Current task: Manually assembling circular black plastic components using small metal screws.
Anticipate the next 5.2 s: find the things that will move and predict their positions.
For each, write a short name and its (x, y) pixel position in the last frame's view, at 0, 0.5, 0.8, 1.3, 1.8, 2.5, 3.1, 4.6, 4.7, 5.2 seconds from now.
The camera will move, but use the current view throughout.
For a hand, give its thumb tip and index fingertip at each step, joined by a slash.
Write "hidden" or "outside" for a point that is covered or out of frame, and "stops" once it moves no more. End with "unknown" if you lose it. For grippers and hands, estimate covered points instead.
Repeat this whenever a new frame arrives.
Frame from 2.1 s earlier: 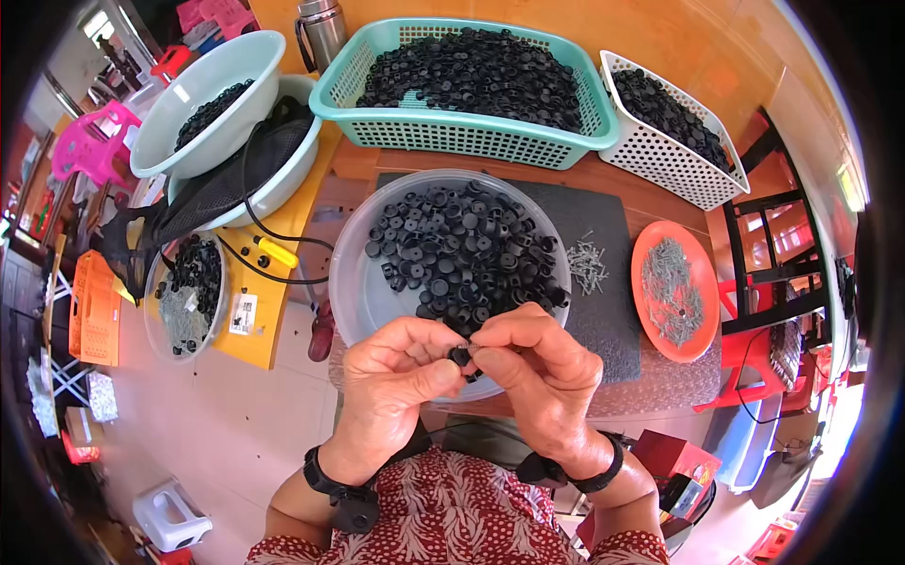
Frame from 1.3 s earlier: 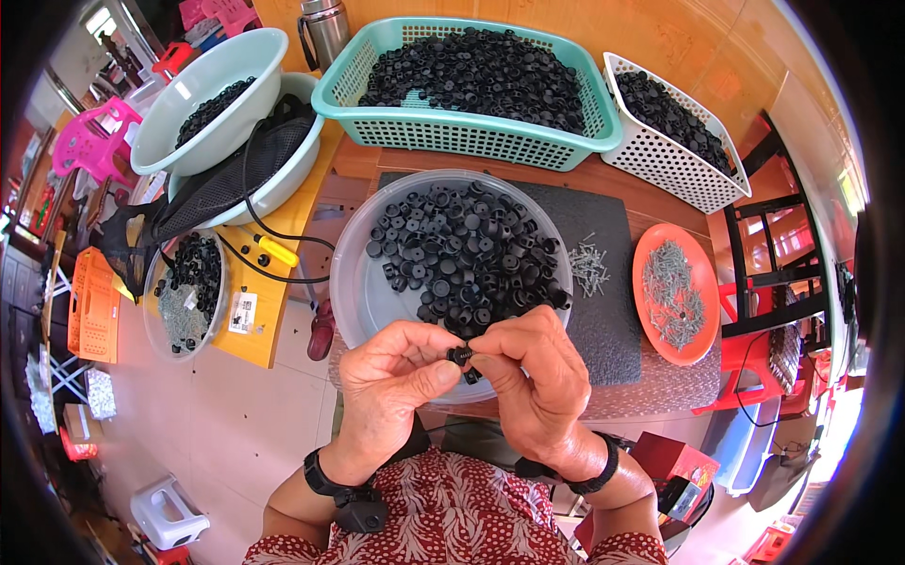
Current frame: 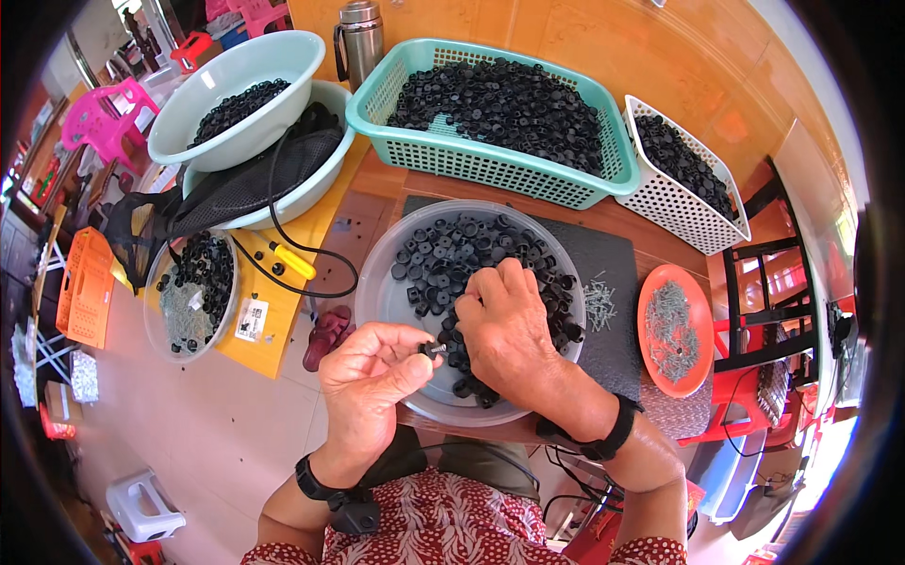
small black plastic wheel: (428, 349) (438, 354) (445, 367) (469, 429) (471, 476) (473, 475) (480, 455) (473, 461) (473, 458) (483, 437)
round black plastic housing: hidden (468, 350) (476, 366) (498, 427) (502, 466) (494, 464) (494, 448) (479, 461) (479, 458) (488, 437)
small metal screw: (440, 347) (452, 354) (455, 368) (479, 426) hidden hidden hidden hidden hidden hidden
left hand: (430, 360)/(420, 341) (440, 366)/(435, 343) (442, 375)/(442, 357) (461, 442)/(467, 415) (465, 490)/(462, 462) (476, 484)/(466, 470) (481, 470)/(473, 452) (481, 481)/(475, 453) (478, 479)/(473, 451) (500, 456)/(474, 427)
right hand: (476, 331)/(474, 319) (481, 366)/(480, 341) (481, 379)/(488, 359) (505, 443)/(516, 422) (509, 475)/(515, 447) (504, 473)/(504, 444) (502, 457)/(505, 429) (486, 463)/(491, 458) (488, 461)/(492, 455) (496, 438)/(500, 429)

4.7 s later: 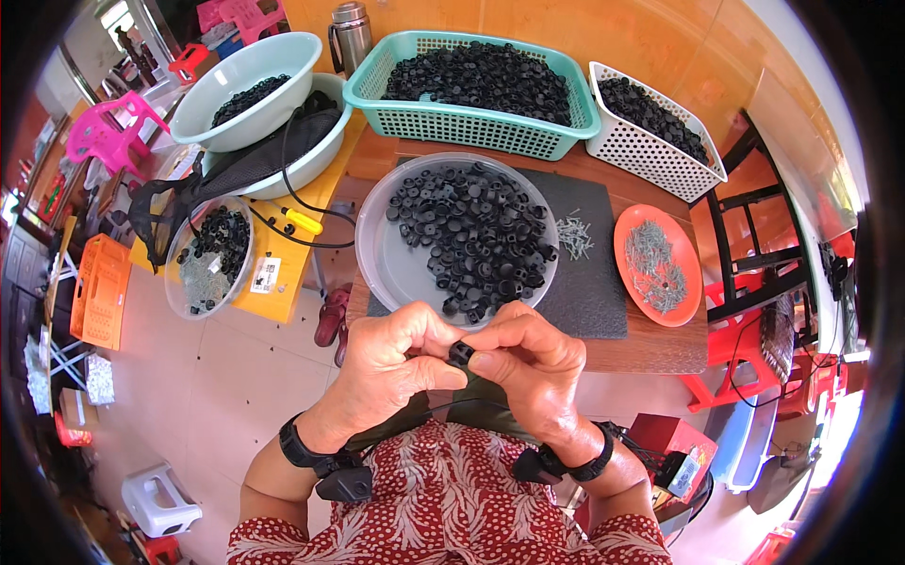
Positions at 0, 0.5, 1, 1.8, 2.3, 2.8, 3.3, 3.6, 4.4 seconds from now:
small black plastic wheel: (457, 353) (466, 335) (480, 295) (490, 279) (490, 280) (487, 284) (492, 286) (484, 282) (466, 276)
round black plastic housing: (462, 353) (470, 335) (483, 294) (493, 280) (492, 279) (489, 284) (495, 285) (487, 282) (469, 276)
left hand: (464, 376)/(456, 346) (484, 356)/(456, 324) (484, 313)/(468, 286) (482, 288)/(478, 273) (468, 278)/(473, 274) (469, 290)/(471, 283) (471, 296)/(476, 291) (466, 293)/(471, 282) (452, 260)/(456, 273)
right hand: (472, 360)/(473, 345) (479, 340)/(479, 324) (484, 324)/(494, 278) (497, 296)/(498, 261) (490, 297)/(501, 263) (484, 296)/(499, 267) (484, 300)/(499, 272) (476, 304)/(485, 274) (470, 294)/(471, 270)

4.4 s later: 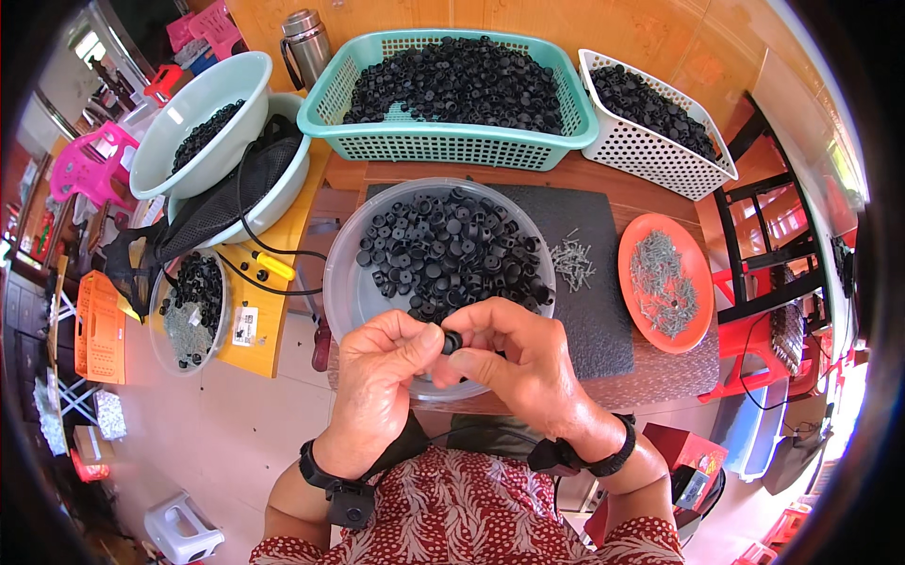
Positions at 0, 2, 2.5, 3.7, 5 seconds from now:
small black plastic wheel: hidden hidden hidden (457, 360) (439, 354)
left hand: (429, 328)/(436, 338) (410, 337)/(418, 324) (406, 338)/(414, 328) (455, 372)/(449, 352) (438, 360)/(443, 338)
right hand: (453, 362)/(454, 332) (619, 283)/(617, 275) (606, 299)/(604, 290) (475, 368)/(471, 352) (534, 327)/(543, 312)

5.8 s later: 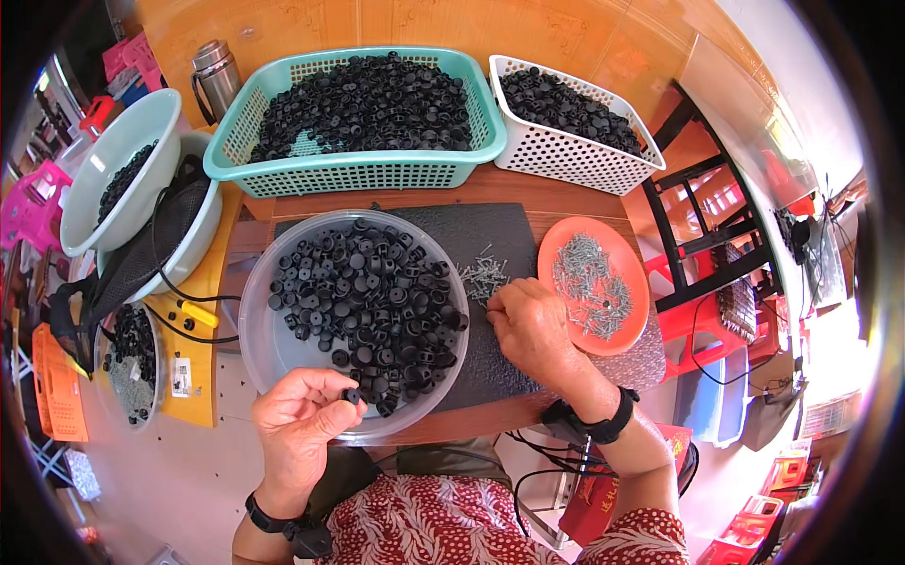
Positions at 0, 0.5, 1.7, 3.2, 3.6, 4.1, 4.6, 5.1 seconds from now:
small black plastic wheel: (351, 395) (354, 395) (372, 407) (282, 382) (305, 385) (316, 389) (333, 396) (346, 401)
small metal screw: hidden (497, 314) (378, 404) (292, 378) (316, 381) (323, 385) hidden hidden
round black plastic housing: hidden hidden hidden (324, 375) (334, 381) (350, 393) (361, 387) (368, 394)
left hand: (351, 403)/(342, 385) (356, 404)/(346, 386) (371, 420)/(367, 393) (285, 393)/(277, 373) (306, 393)/(297, 369) (309, 400)/(316, 377) (330, 409)/(327, 382) (349, 418)/(334, 390)
right hand: (499, 315)/(501, 312) (508, 320)/(511, 317) (396, 411)/(394, 400) (347, 386)/(337, 372) (343, 401)/(340, 377) (365, 412)/(352, 379) (378, 394)/(366, 366) (381, 386)/(363, 377)

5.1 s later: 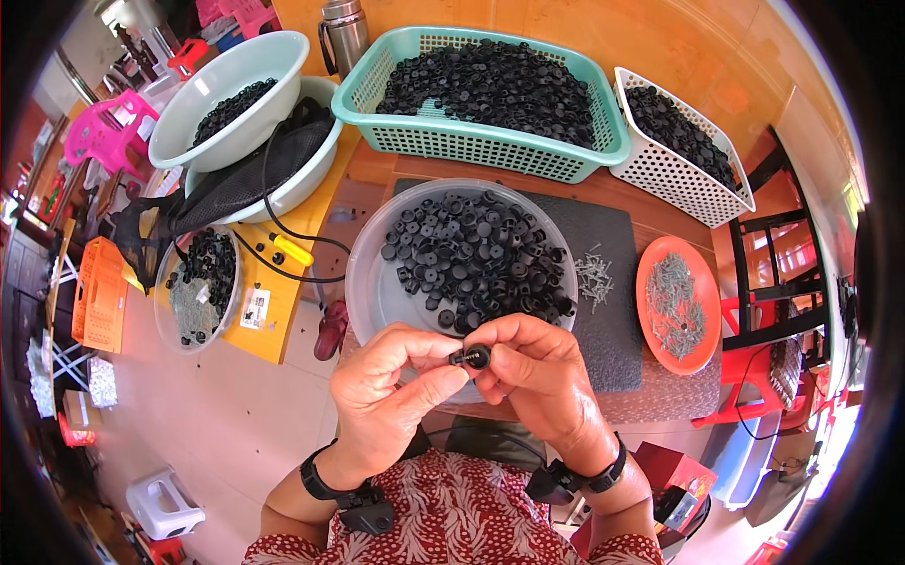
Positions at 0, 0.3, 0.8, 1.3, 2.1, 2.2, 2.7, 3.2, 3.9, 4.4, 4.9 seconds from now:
small black plastic wheel: (458, 357) (459, 359) (461, 359) (460, 360) (468, 368) (468, 369) (472, 369) (472, 369) (482, 362) (471, 371) (483, 351)
left hand: (457, 375)/(449, 344) (464, 376)/(453, 352) (463, 371)/(456, 350) (464, 376)/(460, 342) (470, 390)/(469, 350) (471, 388)/(466, 354) (476, 392)/(468, 367) (475, 387)/(462, 369) (493, 386)/(472, 362) (489, 393)/(463, 363) (493, 362)/(473, 351)
right hand: (494, 349)/(475, 339) (494, 347)/(475, 336) (492, 350)/(477, 337) (484, 361)/(482, 342) (488, 365)/(481, 357) (488, 366)/(481, 358) (490, 367)/(486, 362) (491, 362)/(486, 359) (496, 361)/(495, 355) (489, 372)/(488, 365) (479, 373)/(495, 345)

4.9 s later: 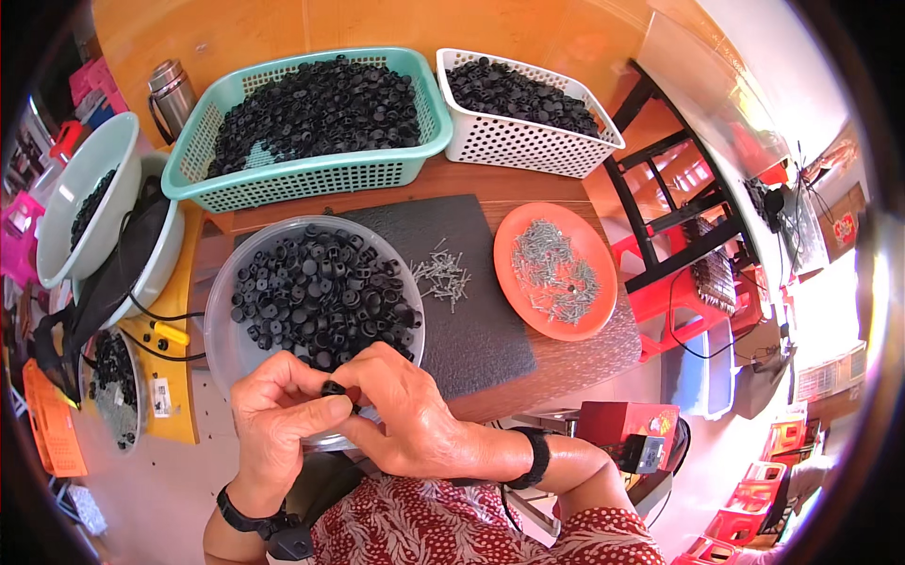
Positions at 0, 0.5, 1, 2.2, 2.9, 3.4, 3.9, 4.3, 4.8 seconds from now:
small black plastic wheel: (332, 390) (516, 133) hidden hidden hidden hidden hidden hidden hidden
round black plastic housing: (335, 388) (519, 132) hidden hidden hidden hidden hidden hidden hidden
left hand: (344, 399)/(323, 392) (277, 379)/(269, 359) (306, 381)/(304, 355) (291, 380)/(299, 366) (297, 380)/(299, 376) (264, 365)/(271, 359) (277, 372)/(296, 359) (301, 379)/(318, 370) (295, 377)/(321, 369)
right hand: (341, 410)/(338, 383) (510, 145)/(521, 135) (499, 199)/(498, 188) (321, 389)/(313, 370) (320, 400)/(315, 376) (322, 381)/(312, 360) (317, 383)/(307, 366) (327, 375)/(333, 363) (334, 363)/(339, 356)

